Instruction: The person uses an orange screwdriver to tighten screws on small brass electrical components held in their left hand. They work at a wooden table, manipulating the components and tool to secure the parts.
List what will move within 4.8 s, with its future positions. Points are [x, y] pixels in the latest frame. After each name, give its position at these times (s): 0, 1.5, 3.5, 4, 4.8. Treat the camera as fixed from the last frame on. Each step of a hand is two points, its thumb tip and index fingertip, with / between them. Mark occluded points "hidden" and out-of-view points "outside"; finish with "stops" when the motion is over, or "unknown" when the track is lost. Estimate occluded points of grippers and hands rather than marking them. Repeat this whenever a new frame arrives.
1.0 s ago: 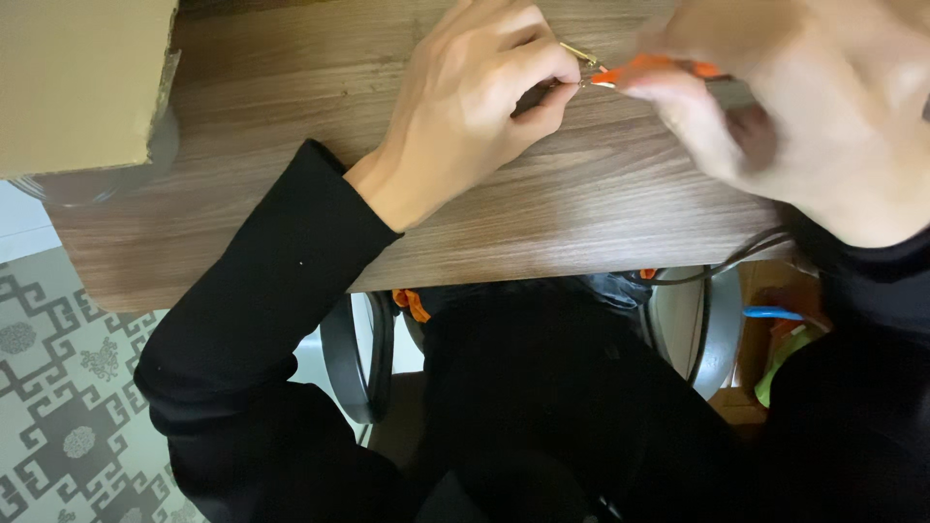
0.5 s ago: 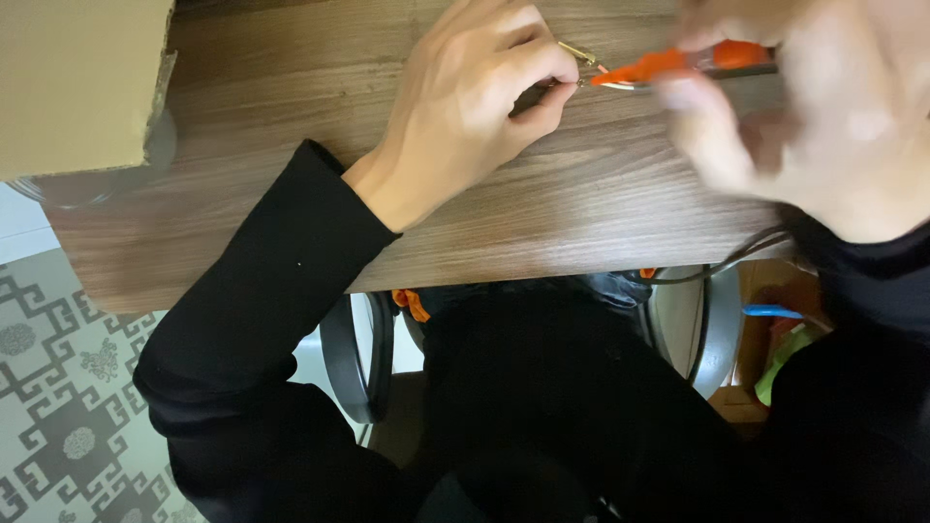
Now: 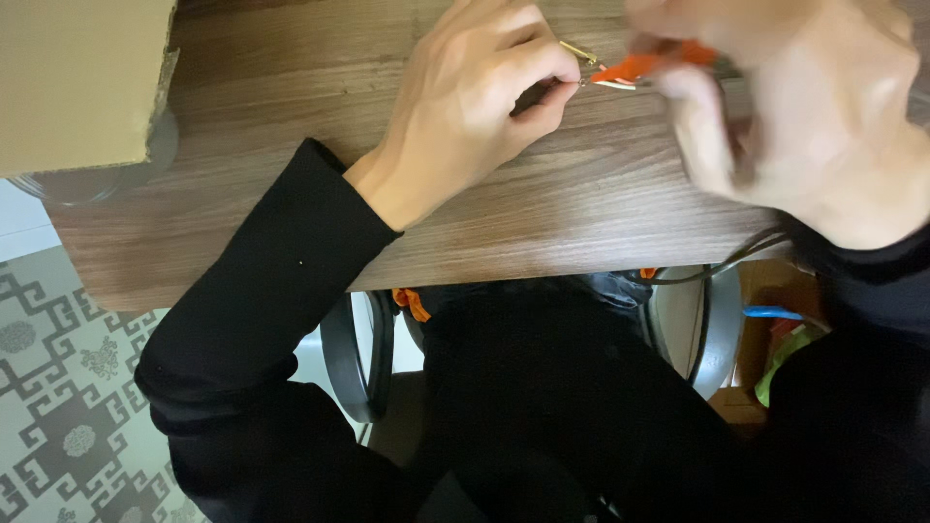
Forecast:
orange screwdriver: [668, 60] [690, 70] hidden outside [656, 60]
left hand: [556, 61]/[549, 92] [554, 60]/[551, 88] [580, 71]/[566, 80] [566, 62]/[565, 82] [574, 68]/[588, 59]
right hand: [662, 55]/[670, 45] [627, 97]/[694, 51] unknown

